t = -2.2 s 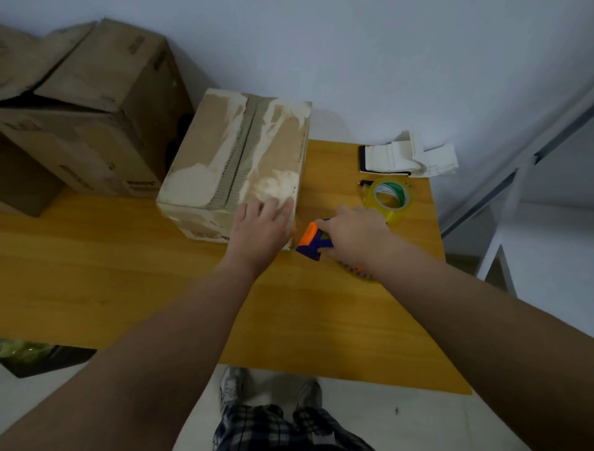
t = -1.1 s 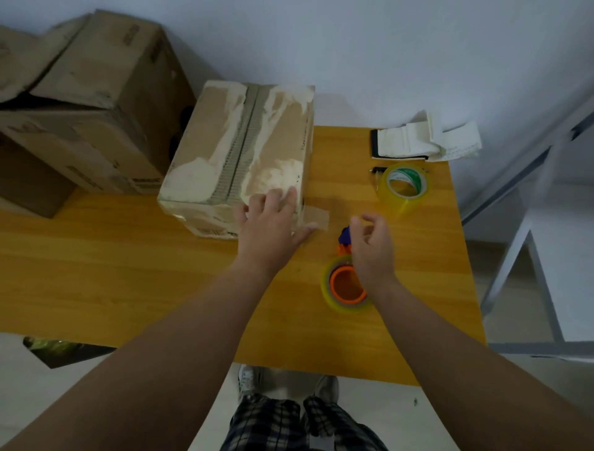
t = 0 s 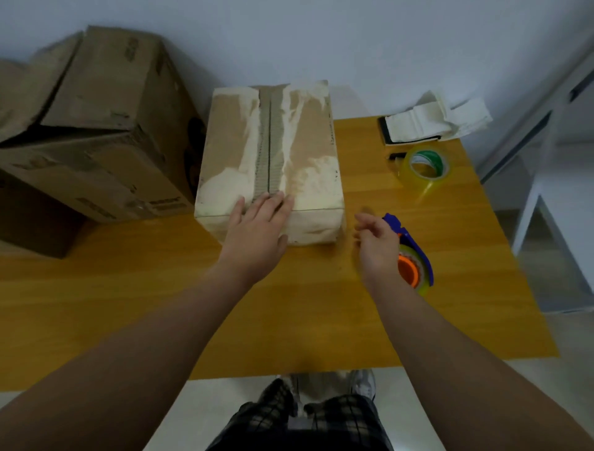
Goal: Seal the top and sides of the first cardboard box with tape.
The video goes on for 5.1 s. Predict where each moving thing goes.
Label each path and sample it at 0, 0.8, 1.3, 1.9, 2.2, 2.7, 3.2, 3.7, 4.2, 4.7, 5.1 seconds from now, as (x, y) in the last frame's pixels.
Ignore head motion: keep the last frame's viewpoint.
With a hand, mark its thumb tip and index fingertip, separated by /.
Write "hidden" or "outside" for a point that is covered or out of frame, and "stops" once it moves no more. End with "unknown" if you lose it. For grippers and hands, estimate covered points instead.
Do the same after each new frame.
left hand: (287, 229)/(289, 189) (281, 223)/(291, 186) (279, 223)/(292, 186) (210, 228)/(210, 186) (205, 208)/(217, 178) (224, 230)/(233, 185) (287, 201)/(293, 166) (297, 225)/(300, 174) (325, 226)/(318, 167) (290, 215)/(296, 179) (207, 215)/(217, 182)
right hand: (360, 229)/(356, 214) (339, 220)/(348, 232) (321, 220)/(331, 216) (329, 224)/(325, 184) (256, 199)/(274, 159) (240, 220)/(254, 185) (302, 179)/(306, 162) (317, 228)/(318, 179) (329, 200)/(327, 174) (339, 195)/(333, 187) (347, 187)/(346, 195)

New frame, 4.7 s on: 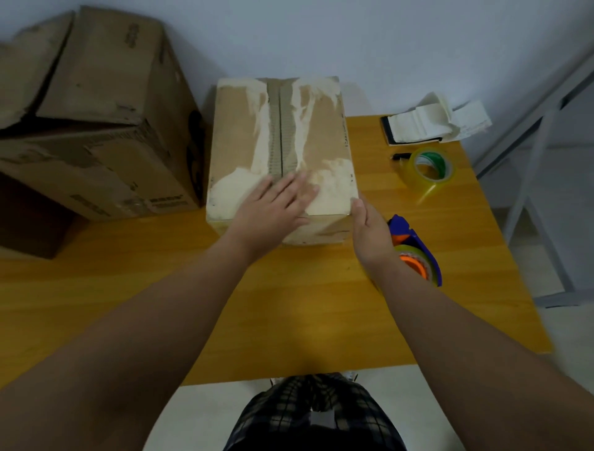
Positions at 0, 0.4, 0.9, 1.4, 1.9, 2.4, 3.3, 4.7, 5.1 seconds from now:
small cardboard box with pale torn patches: (281, 160) (287, 162) (288, 184) (281, 166) (267, 183) (300, 160) stops
blue and orange tape dispenser: (411, 259) (411, 259) (411, 259) (411, 259) (411, 259) (407, 262) (464, 195) (294, 197) (294, 196)
left hand: (307, 218)/(313, 181) (220, 216)/(230, 182) (264, 227)/(275, 210) (249, 245)/(249, 208) (278, 245)/(318, 220) (330, 232)/(361, 191) (449, 156)/(440, 185) (211, 201)/(199, 216) (236, 212)/(227, 227)
right hand: (356, 198)/(347, 188) (364, 190)/(359, 197) (339, 218)/(368, 207) (301, 187)/(326, 189) (342, 203)/(332, 185) (405, 267)/(423, 234) (424, 202)/(447, 158) (286, 211)/(260, 163) (288, 210)/(259, 169)

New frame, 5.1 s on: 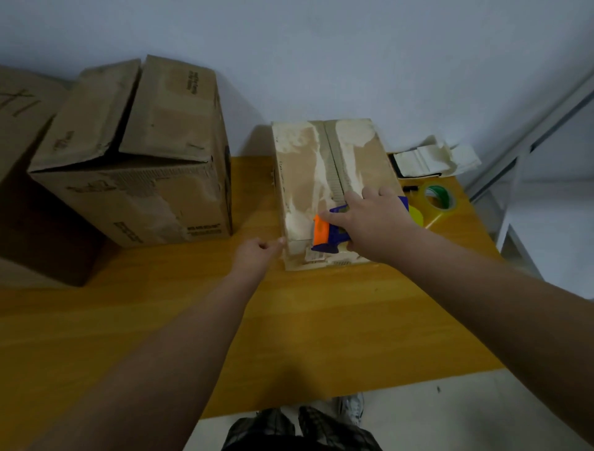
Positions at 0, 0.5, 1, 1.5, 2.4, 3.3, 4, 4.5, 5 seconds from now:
blue and orange tape dispenser: (364, 224) (365, 227) (367, 229) (365, 226) (398, 226) (432, 224) (431, 223) (483, 219) (474, 227)
left hand: (283, 238)/(271, 252) (258, 232)/(261, 233) (281, 238)/(276, 212) (298, 251)/(303, 203) (304, 261)/(303, 215) (339, 261)/(318, 214) (348, 255)/(334, 211) (340, 258)/(334, 212) (386, 257)/(366, 208)
right hand: (342, 236)/(317, 199) (342, 237)/(317, 202) (344, 237)/(318, 203) (341, 235)/(318, 201) (356, 247)/(328, 200) (386, 236)/(363, 206) (383, 233)/(359, 202) (432, 234)/(407, 196) (424, 233)/(406, 199)

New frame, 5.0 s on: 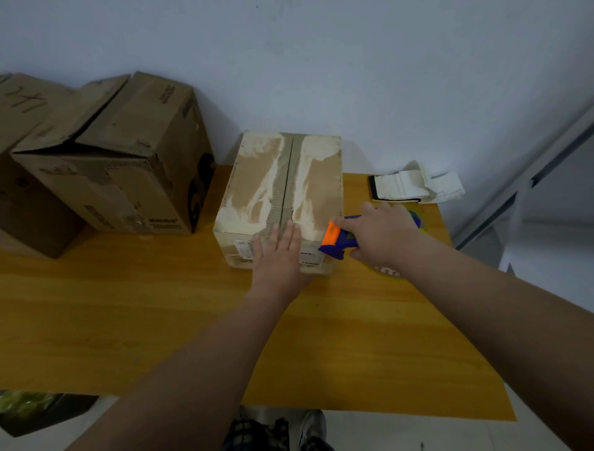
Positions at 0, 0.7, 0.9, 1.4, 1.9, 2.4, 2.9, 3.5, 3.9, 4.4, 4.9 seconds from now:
small cardboard box with pale torn patches: (282, 200) (270, 198) (264, 194) stops
blue and orange tape dispenser: (369, 240) (349, 239) (380, 243) (381, 251) (395, 254) (416, 259) (382, 283) (366, 290) stops
left hand: (314, 268)/(296, 217) (286, 276)/(287, 220) (288, 275)/(289, 220) (306, 272)/(310, 222) (302, 262)/(308, 223) (313, 261)/(314, 222) (313, 248)/(317, 222) (323, 251)/(315, 221) (329, 254)/(314, 223) (296, 259)/(299, 220) (293, 258)/(298, 221)
right hand: (344, 247)/(331, 210) (320, 250)/(309, 204) (351, 260)/(338, 210) (355, 263)/(345, 216) (372, 270)/(356, 221) (384, 266)/(371, 228) (368, 283)/(372, 274) (369, 270)/(378, 280) (355, 251)/(356, 257) (335, 257)/(345, 256) (311, 260)/(314, 259)

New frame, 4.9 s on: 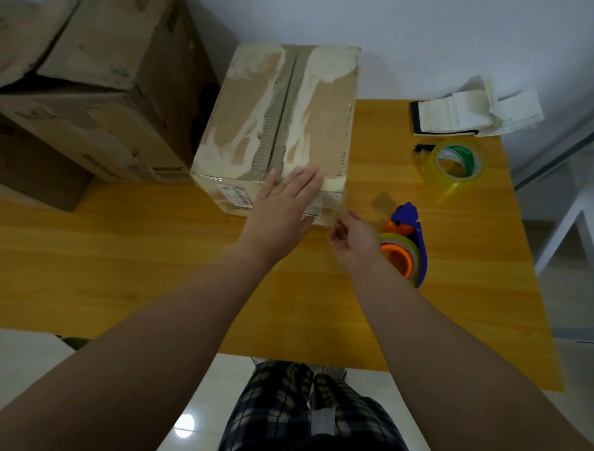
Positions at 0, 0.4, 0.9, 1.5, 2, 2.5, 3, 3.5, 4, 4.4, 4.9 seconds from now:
left hand: (312, 213)/(318, 167) (314, 212)/(319, 166) (313, 211)/(319, 165) (310, 204)/(316, 157) (308, 206)/(317, 159) (307, 205)/(317, 160) (299, 200)/(307, 157) (209, 189)/(217, 156) (210, 163)/(227, 134) (216, 185)/(223, 132) (279, 168)/(293, 131)
right hand: (334, 212)/(338, 211) (339, 206)/(339, 204) (348, 198)/(334, 193) (347, 197)/(329, 191) (317, 207)/(332, 204) (316, 194)/(333, 199) (320, 189)/(315, 152) (290, 186)/(315, 153) (211, 164)/(229, 133) (219, 190)/(227, 136) (310, 167)/(315, 143)

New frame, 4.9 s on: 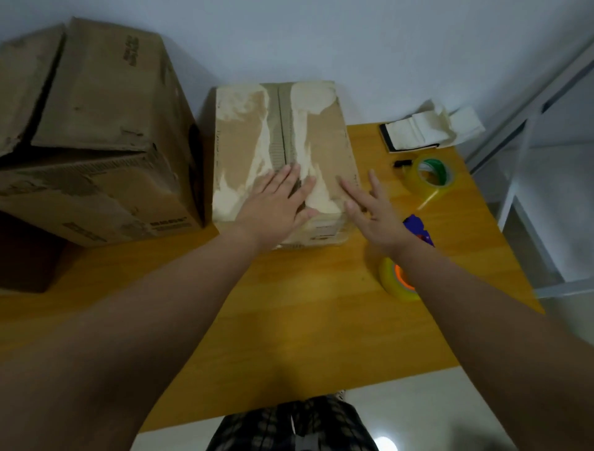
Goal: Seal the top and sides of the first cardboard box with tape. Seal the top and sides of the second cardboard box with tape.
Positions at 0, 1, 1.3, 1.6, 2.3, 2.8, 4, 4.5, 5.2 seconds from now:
small cardboard box with pale torn patches: (283, 163) (283, 163) (283, 163) (296, 170) (310, 193) (325, 157) (347, 141) stops
brown cardboard box with black print: (97, 139) (97, 139) (97, 139) (97, 139) (97, 139) (97, 139) (99, 142) (170, 206) (260, 266)
left hand: (317, 207)/(314, 169) (335, 218)/(331, 176) (248, 214)/(244, 176) (267, 231)/(267, 194) (236, 223)/(234, 186) (272, 186)/(261, 158) outside (53, 296)/(67, 248) (334, 395)/(333, 309)
right hand: (344, 201)/(338, 178) (358, 190)/(385, 175) (357, 192)/(366, 183) (380, 186)/(394, 206) (390, 187)/(394, 175) (378, 184)/(398, 156) (89, 165)/(122, 126) (205, 185)/(226, 185) (334, 258)/(329, 226)

